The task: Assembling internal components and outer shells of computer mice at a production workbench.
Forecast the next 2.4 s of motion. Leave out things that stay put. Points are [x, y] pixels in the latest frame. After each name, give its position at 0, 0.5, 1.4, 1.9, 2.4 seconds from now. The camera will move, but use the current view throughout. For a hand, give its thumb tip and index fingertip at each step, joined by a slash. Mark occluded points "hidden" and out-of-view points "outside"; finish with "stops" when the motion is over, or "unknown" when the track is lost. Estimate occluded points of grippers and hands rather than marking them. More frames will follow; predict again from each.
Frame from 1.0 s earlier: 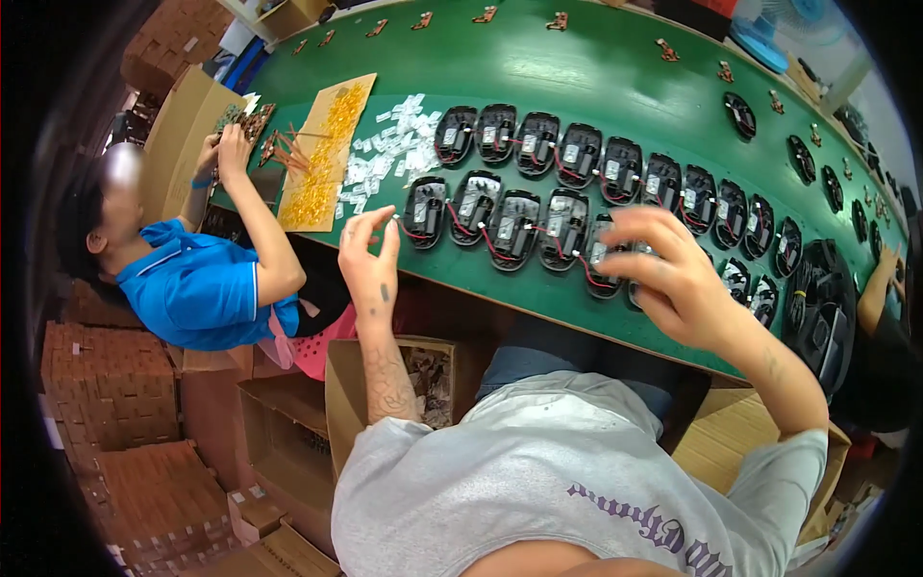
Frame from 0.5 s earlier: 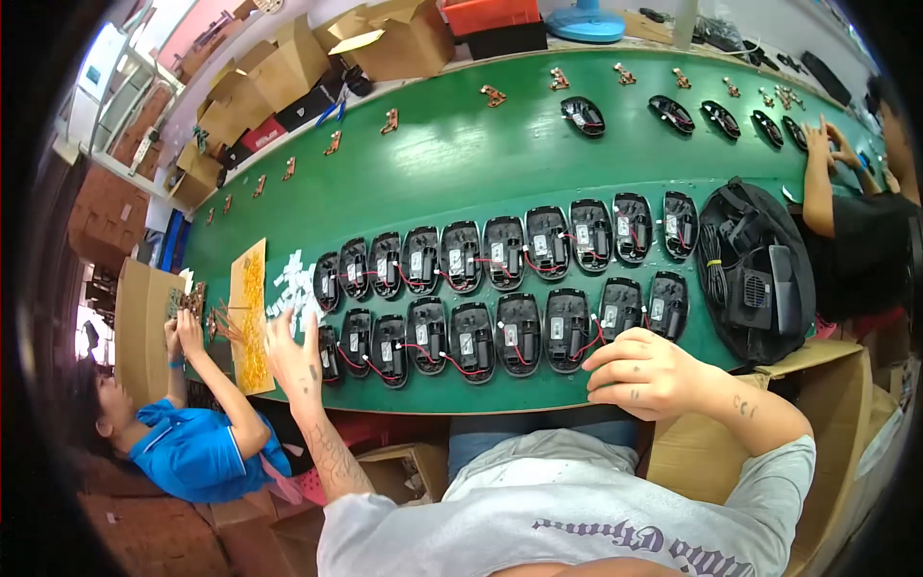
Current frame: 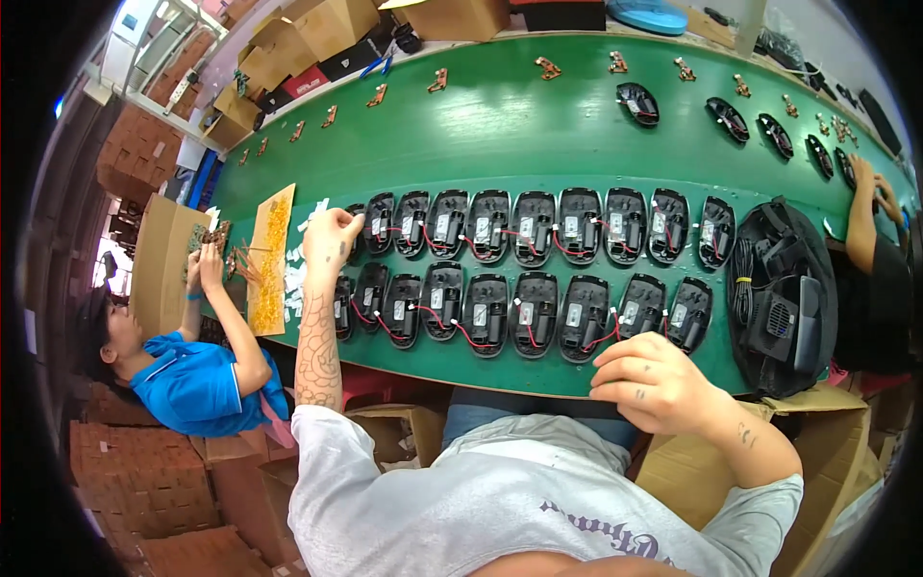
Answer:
black mouse bottom shell with battery: [355, 234] [356, 235] [366, 190] [410, 161] [472, 130]
black mouse bottom shell with battery: [379, 224] [377, 222] [392, 173] [441, 139] [564, 119]
left hand: [360, 217]/[348, 222] [364, 218]/[352, 221] [377, 168]/[363, 170] [423, 130]/[411, 131] [548, 106]/[536, 101]
right hand: [620, 399]/[598, 398] [632, 385]/[609, 382] [625, 378]/[611, 375] [627, 368]/[610, 367] [616, 355]/[603, 350]

